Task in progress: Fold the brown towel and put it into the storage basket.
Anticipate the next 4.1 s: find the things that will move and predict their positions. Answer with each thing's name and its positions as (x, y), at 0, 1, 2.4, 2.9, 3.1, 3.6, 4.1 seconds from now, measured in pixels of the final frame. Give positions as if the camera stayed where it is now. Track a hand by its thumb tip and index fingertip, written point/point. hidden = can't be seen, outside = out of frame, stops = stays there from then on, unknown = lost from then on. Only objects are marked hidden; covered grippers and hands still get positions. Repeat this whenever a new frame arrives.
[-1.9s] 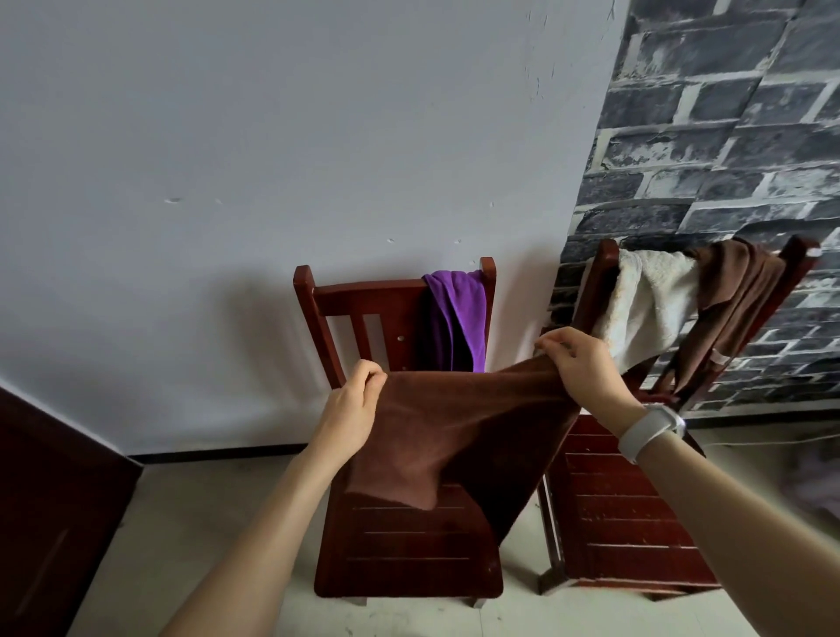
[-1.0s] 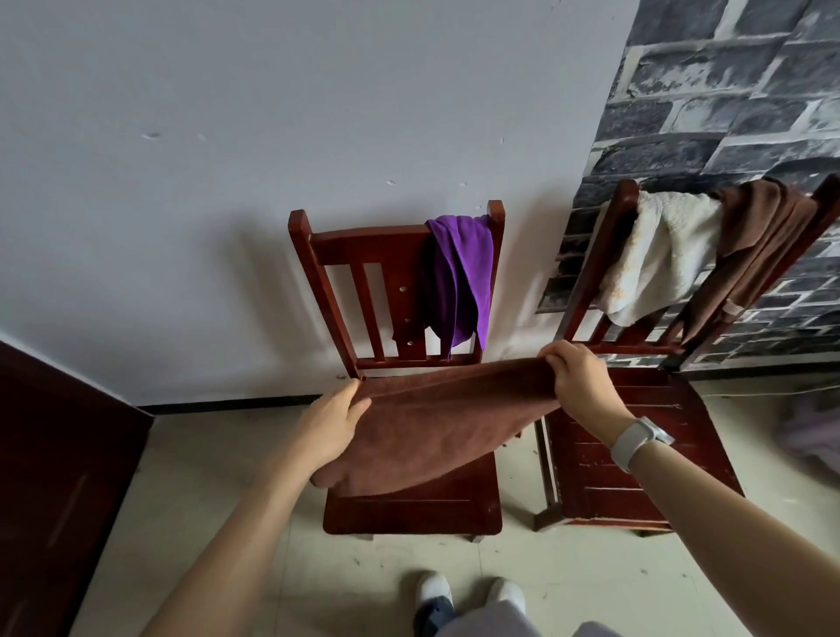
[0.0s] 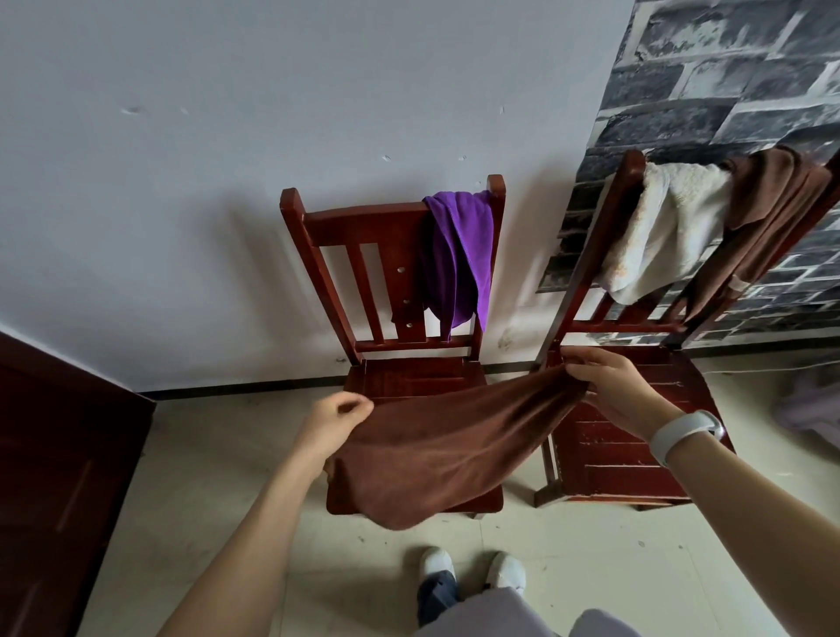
brown towel: (440, 444) (452, 508) (426, 437) (425, 447) (419, 421) (408, 387) (419, 435)
left hand: (372, 399)/(374, 403) (359, 486)/(344, 480) (377, 522)/(374, 523) (352, 498)/(355, 499) (346, 424)/(351, 425) (320, 396)/(324, 396) (358, 504)/(353, 497)
right hand: (566, 368)/(555, 353) (533, 465)/(530, 452) (501, 498)/(505, 495) (506, 474)/(508, 476) (487, 405)/(490, 408) (492, 377)/(492, 381) (494, 481)/(498, 482)

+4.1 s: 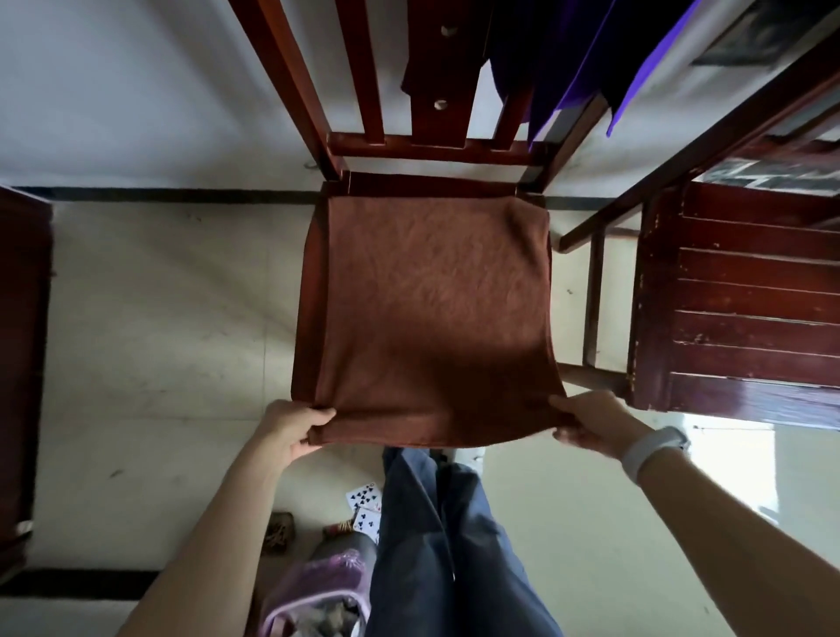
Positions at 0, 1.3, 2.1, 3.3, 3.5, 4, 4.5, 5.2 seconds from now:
brown towel: (438, 319) (436, 308) (442, 287) (427, 317) (425, 282) (427, 292) (436, 310) (439, 305)
left hand: (336, 415)/(329, 406) (329, 405)/(328, 406) (298, 355)/(307, 340) (265, 241)/(266, 227) (278, 188)/(278, 180) (293, 256)/(287, 243) (333, 348)/(328, 343) (335, 300)/(329, 300)
right hand: (550, 399)/(561, 407) (537, 416)/(535, 422) (593, 375)/(583, 346) (594, 239)/(590, 218) (580, 190)/(579, 173) (570, 231)/(560, 236) (553, 342)/(550, 338) (553, 326)/(547, 327)

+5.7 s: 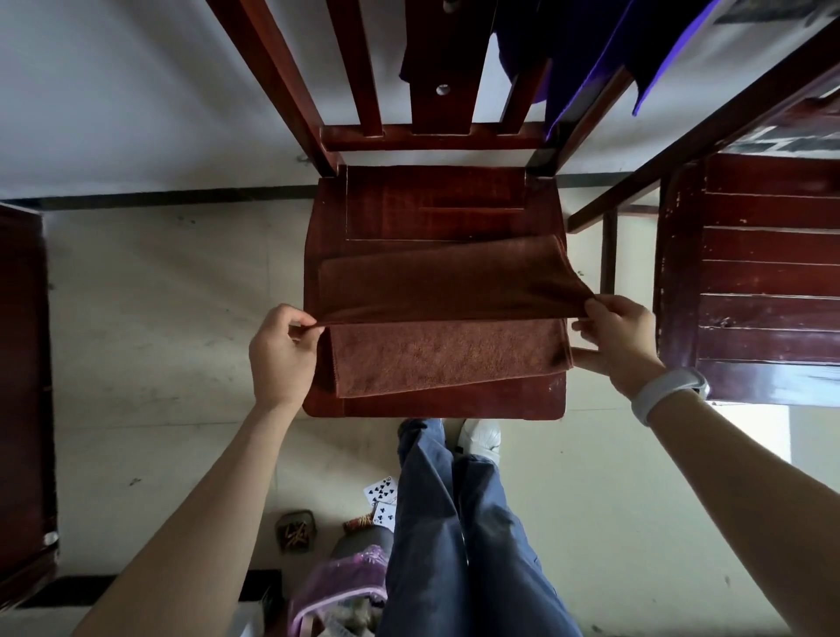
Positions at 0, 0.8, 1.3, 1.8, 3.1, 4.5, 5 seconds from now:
brown towel: (446, 315) (448, 321) (445, 323) (444, 325) (431, 326) (388, 333) (384, 333)
left hand: (316, 326)/(309, 323) (333, 410)/(338, 411) (373, 383)/(369, 370) (426, 315)/(416, 277) (378, 335)/(369, 323) (381, 360)/(359, 331) (359, 307)/(348, 278)
right hand: (588, 305)/(577, 304) (578, 360)/(574, 354) (540, 347)/(538, 331) (450, 305)/(446, 271) (481, 299)/(494, 289) (391, 336)/(377, 301) (427, 352)/(454, 352)

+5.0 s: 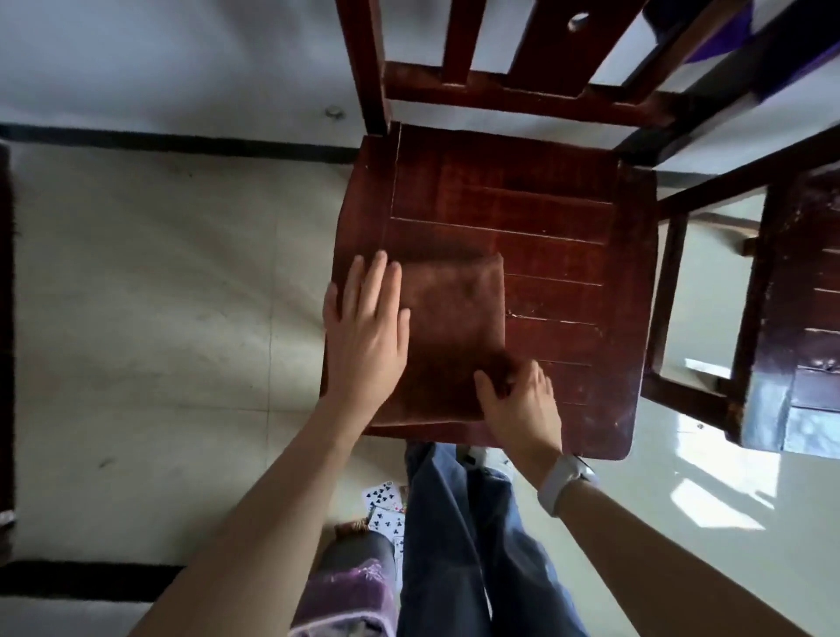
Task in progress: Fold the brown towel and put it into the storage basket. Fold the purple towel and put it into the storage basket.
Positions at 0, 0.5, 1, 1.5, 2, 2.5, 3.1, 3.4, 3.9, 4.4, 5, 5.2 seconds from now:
brown towel: (430, 341) (503, 325) (524, 330) outside outside hidden outside outside outside outside stops
left hand: (406, 308)/(392, 270) (446, 289)/(417, 271) (476, 288)/(448, 255) outside unknown
right hand: (481, 370)/(510, 370) (584, 319)/(607, 310) (579, 352)/(587, 349) outside outside unknown

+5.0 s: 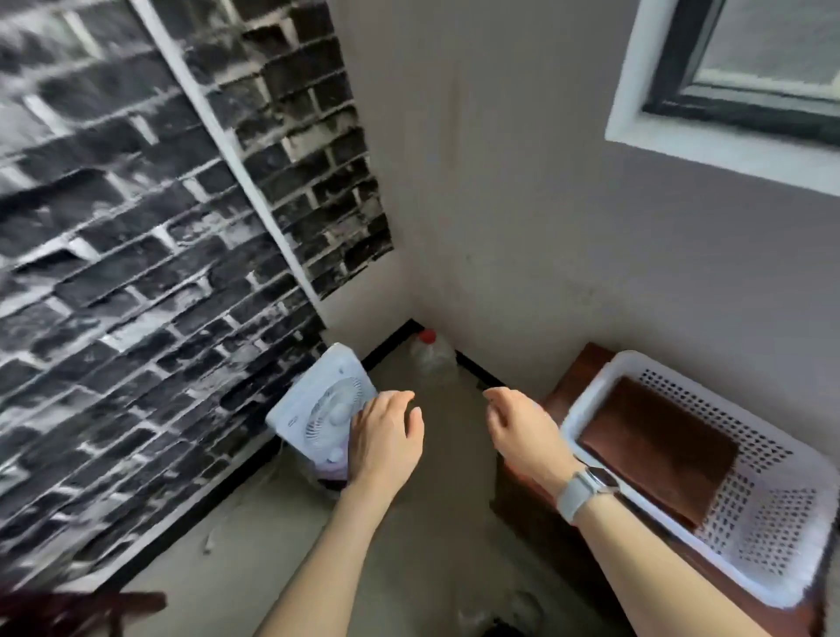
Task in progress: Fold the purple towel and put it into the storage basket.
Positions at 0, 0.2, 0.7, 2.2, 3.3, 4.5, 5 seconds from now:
left hand: (413, 404)/(411, 389) (187, 606)/(195, 577) outside outside unknown
right hand: (492, 404)/(482, 393) (287, 549)/(281, 534) outside outside outside outside outside

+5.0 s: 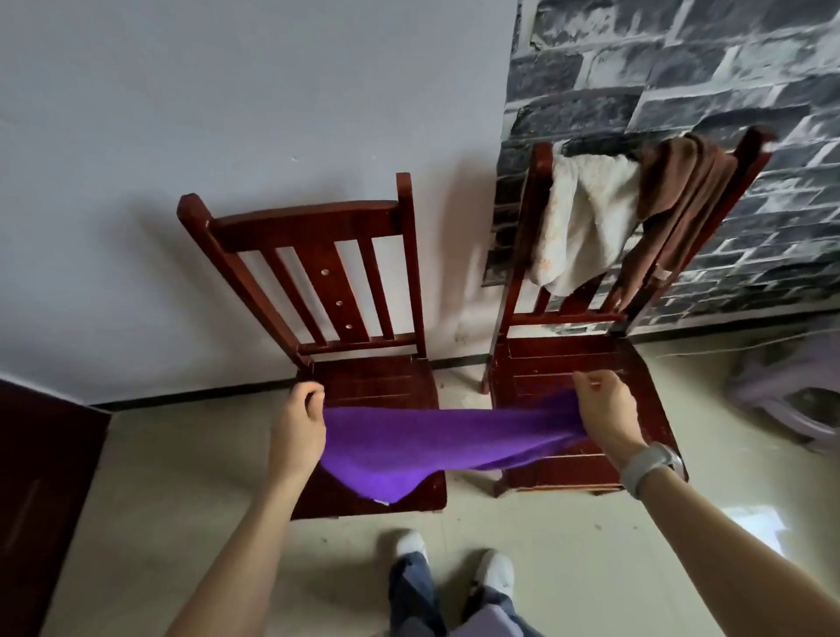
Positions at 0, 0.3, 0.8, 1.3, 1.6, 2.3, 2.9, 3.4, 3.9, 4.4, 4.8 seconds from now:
purple towel: (440, 444) (423, 477) (401, 513) (371, 462) (360, 480) (365, 454) (368, 436) stops
left hand: (313, 393)/(317, 387) (312, 453)/(299, 468) (255, 527)/(269, 517) (249, 469)/(250, 479) (222, 463)/(225, 459) (286, 410)/(284, 413) (296, 377)/(286, 368) (300, 511)/(292, 520) (302, 501)/(297, 505) (299, 520)/(297, 523) (294, 518)/(294, 518)
right hand: (576, 369)/(578, 378) (529, 437)/(519, 429) (519, 465)/(511, 463) (478, 431)/(477, 424) (459, 435)/(454, 432) (426, 394)/(427, 396) (422, 364)/(431, 353) (438, 490)/(446, 486) (445, 483)/(448, 485) (448, 503)/(447, 509) (448, 501)/(443, 504)

